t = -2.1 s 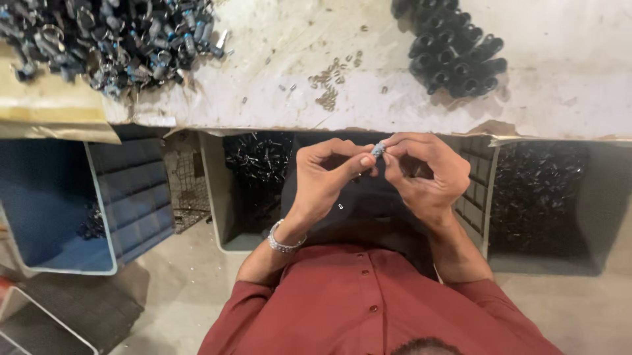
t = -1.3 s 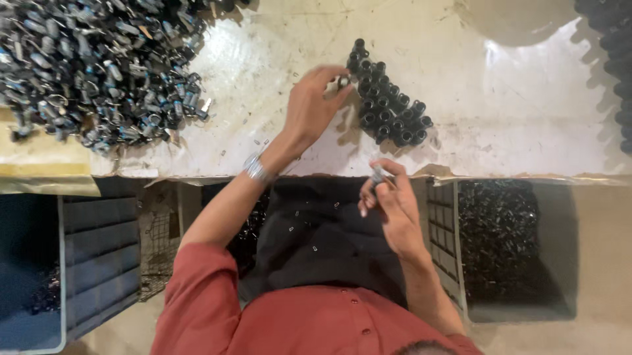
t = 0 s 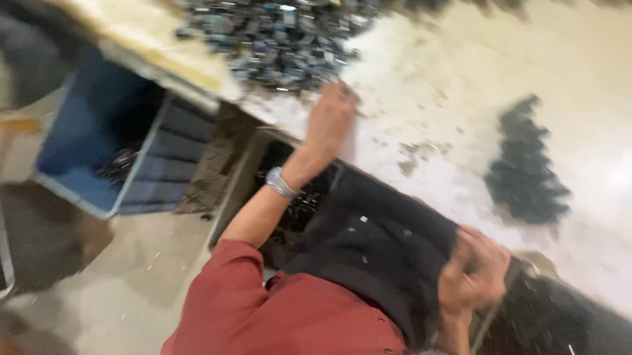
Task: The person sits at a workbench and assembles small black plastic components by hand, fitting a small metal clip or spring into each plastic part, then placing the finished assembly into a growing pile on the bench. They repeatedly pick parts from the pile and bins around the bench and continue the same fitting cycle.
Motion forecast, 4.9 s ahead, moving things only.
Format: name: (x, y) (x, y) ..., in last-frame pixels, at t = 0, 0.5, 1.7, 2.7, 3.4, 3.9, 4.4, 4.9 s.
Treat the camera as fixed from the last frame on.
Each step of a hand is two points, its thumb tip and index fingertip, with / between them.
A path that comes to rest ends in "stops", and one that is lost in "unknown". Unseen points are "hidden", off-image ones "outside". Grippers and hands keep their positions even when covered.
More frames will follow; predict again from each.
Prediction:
grey-blue lock cylinder with key: hidden (415, 176) (472, 243) (402, 227) (354, 206) hidden hidden hidden
grey-blue lock cylinder with key: hidden hidden hidden hidden hidden hidden (404, 186) (403, 219)
black plastic housing: hidden hidden hidden (397, 221) (336, 201) hidden hidden hidden
left hand: (344, 104)/(349, 90) (407, 182)/(409, 170) (496, 127)/(506, 106) (387, 222)/(420, 204) (327, 194)/(343, 159) (342, 87)/(345, 77) (395, 182)/(408, 178) (394, 226)/(396, 217)
right hand: (464, 235)/(465, 230) (443, 203)/(451, 191) (497, 235)/(472, 231) (394, 241)/(401, 244) (396, 203)/(411, 184) (465, 192)/(467, 189) (415, 189)/(421, 188) (411, 222)/(415, 205)

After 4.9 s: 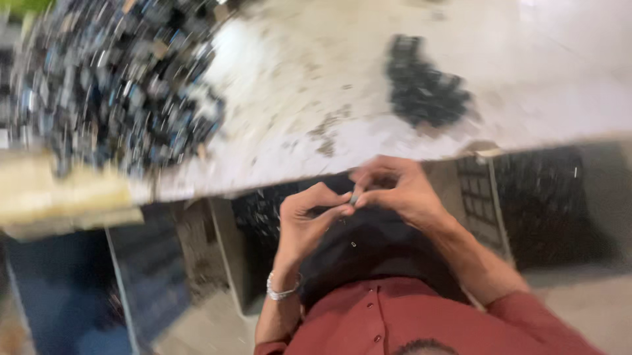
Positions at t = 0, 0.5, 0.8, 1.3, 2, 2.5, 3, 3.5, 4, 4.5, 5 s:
grey-blue lock cylinder with key: (353, 199) (450, 158) (428, 150) (368, 199) hidden hidden hidden hidden hidden hidden hidden
black plastic housing: hidden (408, 35) (361, 114) hidden hidden hidden hidden hidden hidden hidden hidden
black plastic housing: outside outside outside outside outside (295, 127) (332, 160) (256, 173) (292, 136) (318, 161) (322, 167)
left hand: (350, 209)/(347, 200) (409, 35)/(420, 9) (373, 113)/(358, 111) (355, 194)/(367, 180) outside (308, 132)/(299, 115) (338, 170)/(329, 150) (263, 177)/(249, 166) (306, 143)/(291, 122) (329, 161)/(324, 144) (337, 169)/(329, 152)
right hand: (359, 199)/(353, 182) (444, 163)/(435, 149) (427, 156)/(423, 143) (369, 210)/(357, 197) (453, 0)/outside (437, 1)/outside (383, 122)/(375, 123) (394, 153)/(391, 142) (363, 113)/(363, 97) (351, 155)/(348, 138) (341, 165)/(331, 156)

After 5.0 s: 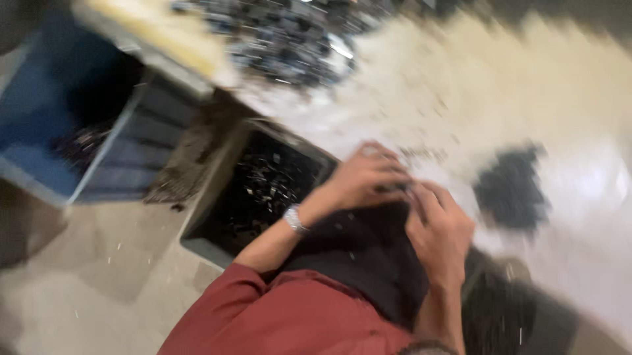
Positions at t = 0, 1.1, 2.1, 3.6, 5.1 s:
grey-blue lock cylinder with key: hidden (350, 83) (408, 209) (397, 227) hidden
black plastic housing: (395, 186) (360, 141) (360, 141) (393, 221) hidden
left hand: (399, 197)/(407, 180) (354, 94)/(351, 82) (400, 213)/(402, 212) (391, 220)/(409, 193) (406, 194)/(413, 195)
right hand: (415, 197)/(415, 185) (438, 188)/(444, 186) (416, 214)/(423, 212) (395, 234)/(394, 232) (428, 200)/(432, 200)

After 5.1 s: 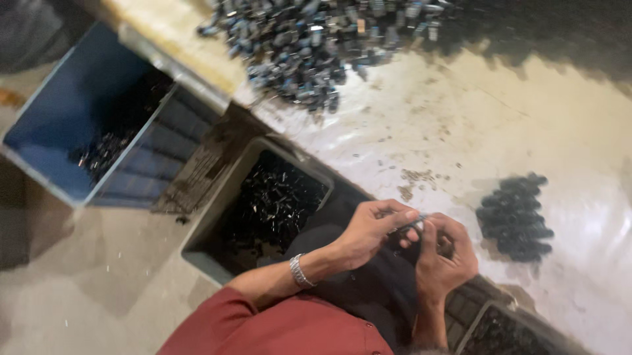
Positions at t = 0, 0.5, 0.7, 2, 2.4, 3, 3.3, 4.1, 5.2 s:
grey-blue lock cylinder with key: (417, 223) (433, 262) (492, 301) (368, 235) hidden hidden hidden hidden hidden
grey-blue lock cylinder with key: hidden hidden hidden hidden hidden hidden (371, 132) (441, 243) (480, 280)
black plastic housing: hidden hidden (501, 215) (361, 222) hidden hidden hidden hidden hidden
left hand: (410, 214)/(417, 217) (438, 227)/(440, 221) (492, 226)/(502, 206) (361, 211)/(371, 205) (304, 148)/(307, 147) unknown
right hand: (432, 223)/(436, 223) (442, 272)/(445, 265) (507, 304)/(496, 288) (386, 256)/(394, 232) (401, 230)/(426, 209) (434, 249)/(439, 249) (438, 242)/(442, 239) (439, 249)/(449, 251) (472, 282)/(483, 276)

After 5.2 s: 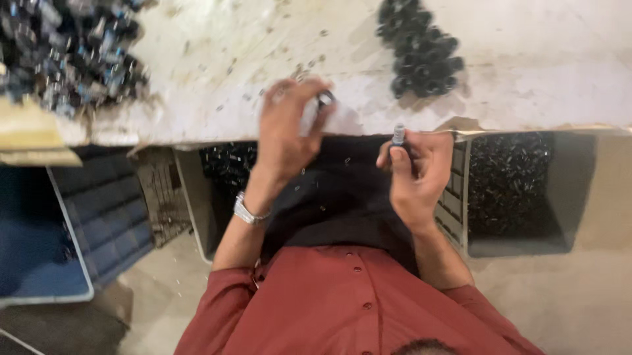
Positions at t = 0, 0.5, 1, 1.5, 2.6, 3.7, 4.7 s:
grey-blue lock cylinder with key: (398, 137) (389, 139) (397, 147) (328, 151) (373, 159) (368, 175) (366, 176)
black plastic housing: (324, 99) (258, 92) stops
left hand: (328, 110)/(324, 92) (271, 109)/(249, 89) (329, 148)/(330, 141) (331, 157)/(343, 152) (372, 170)/(371, 145) (362, 185)/(357, 171) (367, 189)/(359, 171)
right hand: (393, 144)/(402, 129) (382, 145)/(392, 142) (379, 145)/(389, 139) (387, 166)/(396, 156) (404, 169)/(407, 167) (381, 177)/(398, 175) (380, 180)/(391, 178)

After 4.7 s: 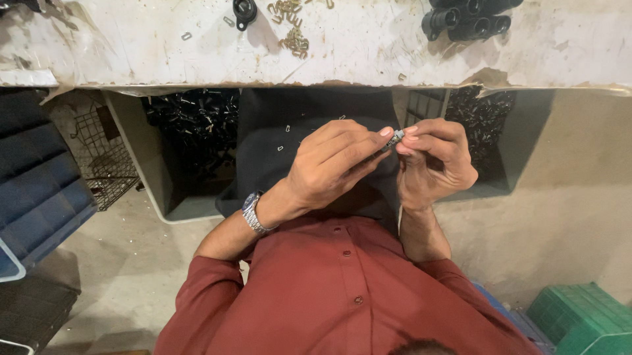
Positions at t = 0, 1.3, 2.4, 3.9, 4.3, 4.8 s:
grey-blue lock cylinder with key: (394, 139) (371, 126) (375, 123) (311, 111) (212, 130) hidden
black plastic housing: (244, 11) (244, 11) (244, 11) (303, 110) (186, 136) hidden
left hand: (385, 152)/(386, 132) (369, 135)/(366, 117) (351, 139)/(361, 123) (302, 122)/(311, 76) (184, 129)/(180, 102) outside
right hand: (399, 141)/(410, 139) (419, 95)/(419, 93) (380, 123)/(392, 124) (313, 126)/(311, 114) (298, 118)/(291, 83) (372, 43)/(371, 41)

